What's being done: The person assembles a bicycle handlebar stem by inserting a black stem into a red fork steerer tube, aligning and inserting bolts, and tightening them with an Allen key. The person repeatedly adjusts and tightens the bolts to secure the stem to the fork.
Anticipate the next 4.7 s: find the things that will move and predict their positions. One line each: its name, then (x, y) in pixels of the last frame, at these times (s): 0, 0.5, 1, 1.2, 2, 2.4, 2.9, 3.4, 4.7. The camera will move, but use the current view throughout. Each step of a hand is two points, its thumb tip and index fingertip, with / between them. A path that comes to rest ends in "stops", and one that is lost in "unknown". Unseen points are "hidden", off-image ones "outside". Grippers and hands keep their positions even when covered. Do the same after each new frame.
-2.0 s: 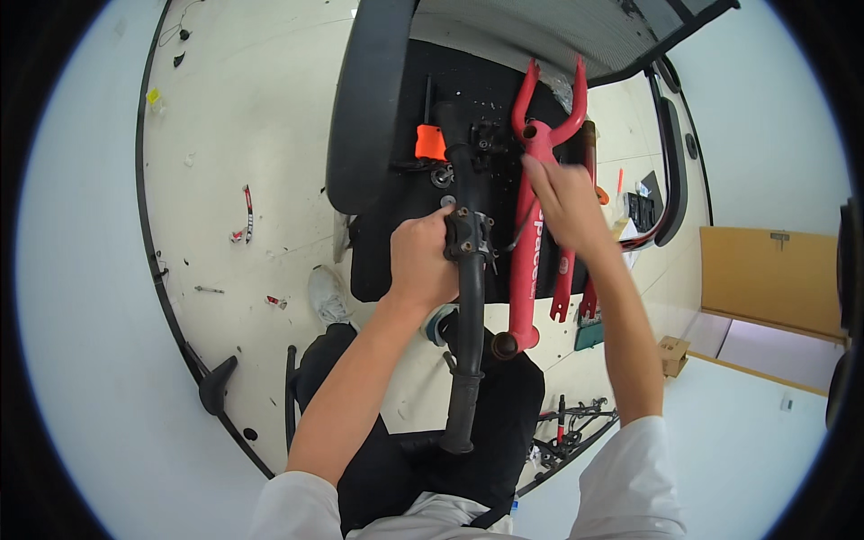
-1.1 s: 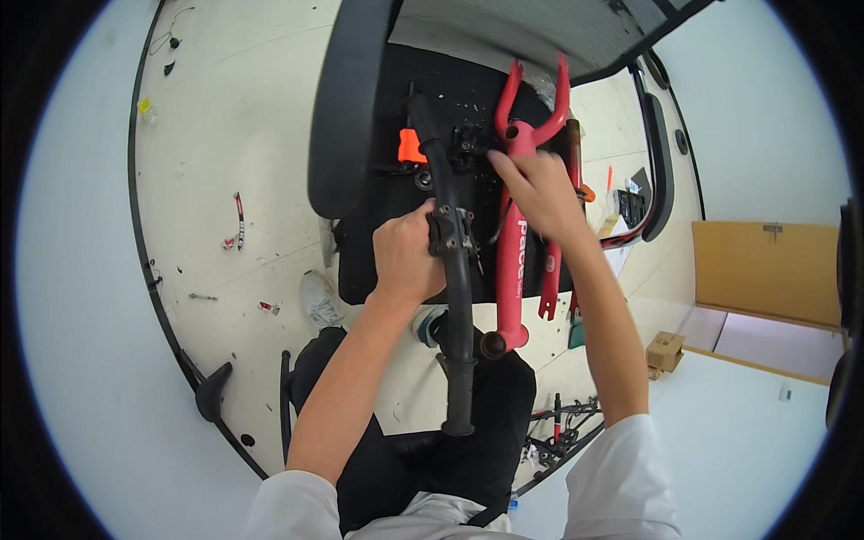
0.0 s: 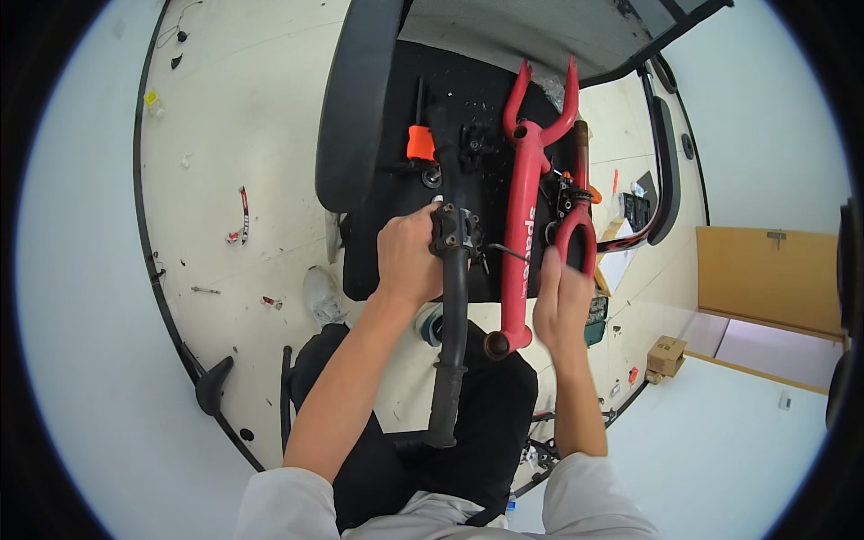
black handlebar with stem: (454, 235) (475, 247) (475, 259) (472, 256) (467, 246) (470, 248) (467, 330) (464, 249) (475, 254)
black Allen key: (514, 254) (515, 250) (517, 246) (521, 244) (507, 301) (501, 319) (510, 276) (516, 248) (505, 271)
left hand: (455, 244)/(449, 228) (484, 252)/(472, 233) (464, 266)/(464, 245) (465, 260)/(462, 242) (471, 242)/(458, 229) (469, 257)/(464, 238) (475, 252)/(466, 224) (456, 256)/(455, 237) (468, 254)/(457, 233)
right hand: (542, 254)/(540, 280) (463, 312)/(485, 310) (505, 172)/(510, 175) (523, 184)/(529, 193) (490, 349)/(500, 336) (480, 377)/(507, 331) (449, 277)/(483, 264) (532, 194)/(534, 225) (506, 277)/(501, 297)

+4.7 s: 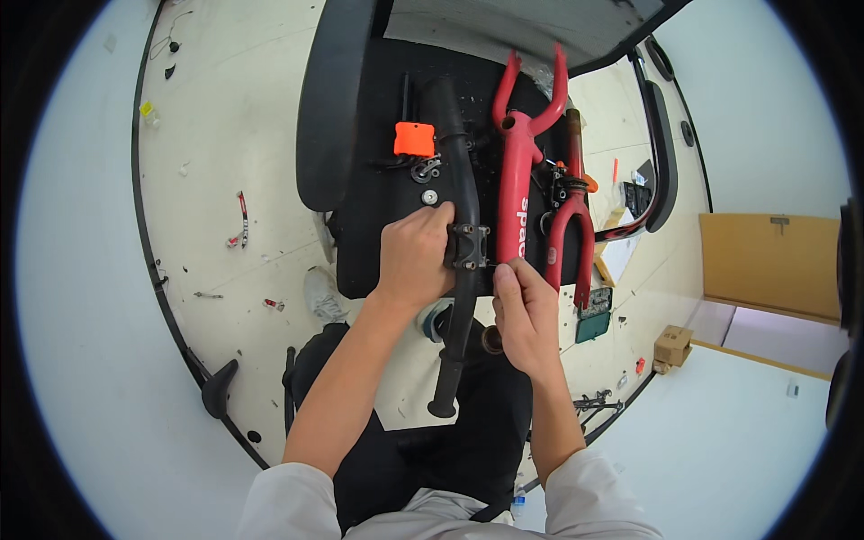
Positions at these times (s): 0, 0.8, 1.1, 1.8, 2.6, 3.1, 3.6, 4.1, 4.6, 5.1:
black handlebar with stem: (467, 248) (451, 233) (448, 229) (458, 239) (475, 249) (467, 245) (471, 235) (466, 240) (468, 243) (475, 241)
black Allen key: (497, 265) (513, 234) (478, 242) (473, 258) (490, 261) (477, 254) (508, 273) (486, 286) (501, 231) (487, 289)
left hand: (461, 249)/(447, 229) (445, 227)/(438, 206) (449, 229)/(440, 210) (452, 248)/(451, 222) (468, 265)/(460, 240) (465, 262)/(454, 235) (468, 243)/(453, 214) (451, 257)/(454, 230) (456, 250)/(442, 224) (458, 245)/(447, 226)
right hand: (498, 271)/(494, 291) (523, 238)/(514, 264) (488, 242)/(484, 266) (472, 267)/(490, 262) (494, 268)/(498, 271) (484, 261)/(483, 263) (515, 299)/(509, 260) (511, 352)/(495, 341) (495, 174)/(504, 181) (465, 330)/(473, 331)

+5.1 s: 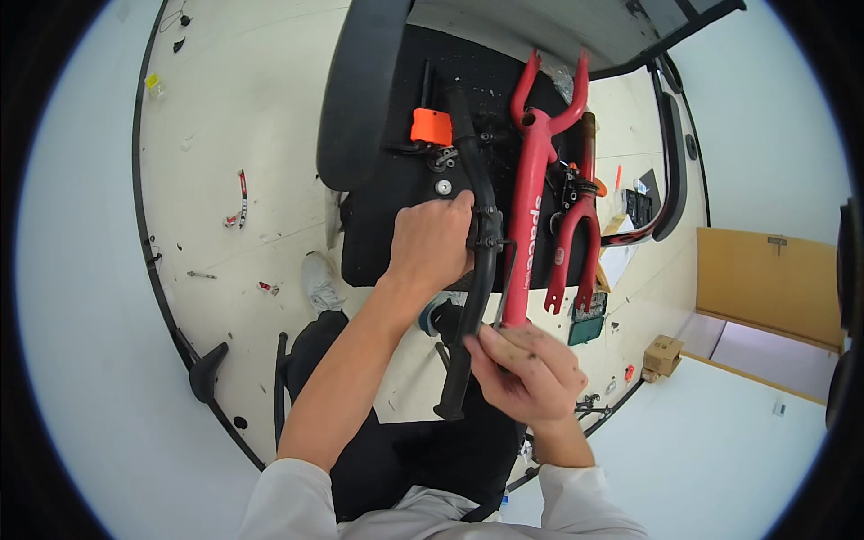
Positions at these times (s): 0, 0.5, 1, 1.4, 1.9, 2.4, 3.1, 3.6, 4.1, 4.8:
black handlebar with stem: (486, 235) (485, 228) (495, 243) (493, 252) (493, 232) (466, 204) (533, 251) (513, 225) (520, 256) (492, 196)
black Allen key: (506, 283) (522, 236) (516, 258) (513, 241) (510, 225) (507, 212) (572, 240) (536, 296) (531, 281) (524, 260)
left hand: (468, 237)/(459, 218) (473, 233)/(456, 213) (482, 253)/(467, 234) (486, 255)/(471, 235) (484, 249)/(468, 231) (458, 211)/(456, 190) (518, 240)/(513, 224) (524, 226)/(504, 214) (516, 245)/(508, 225) (492, 201)/(478, 187)
right hand: (479, 325)/(490, 326) (546, 231)/(540, 259) (503, 270)/(529, 263) (502, 241)/(475, 215) (587, 189)/(575, 174) (534, 226)/(529, 203) (580, 185)/(584, 195) (522, 360)/(540, 359) (494, 212)/(515, 202) (522, 314)/(526, 330)

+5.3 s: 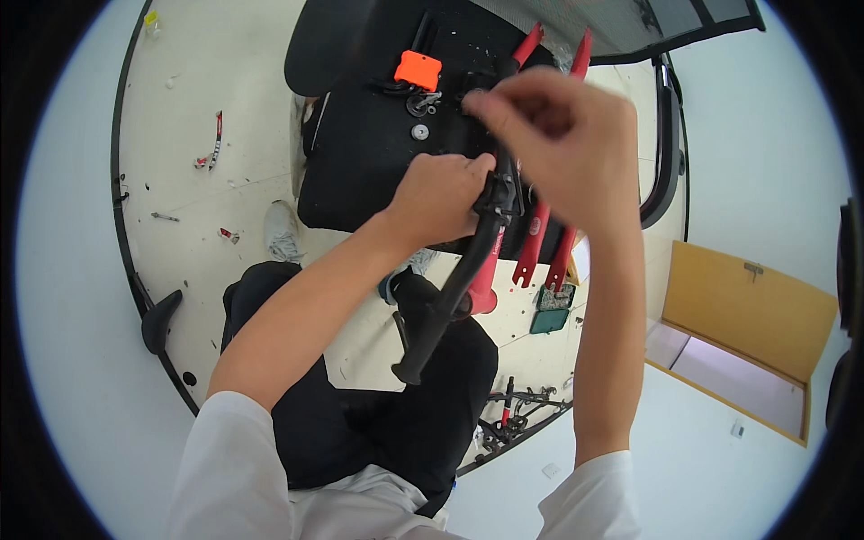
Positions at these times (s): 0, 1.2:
black handlebar with stem: (497, 200) (481, 165)
black Allen key: (518, 182) (495, 231)
left hand: (484, 207)/(479, 176) (478, 178)/(463, 140)
right hand: (484, 109)/(500, 111) (455, 292)/(485, 295)

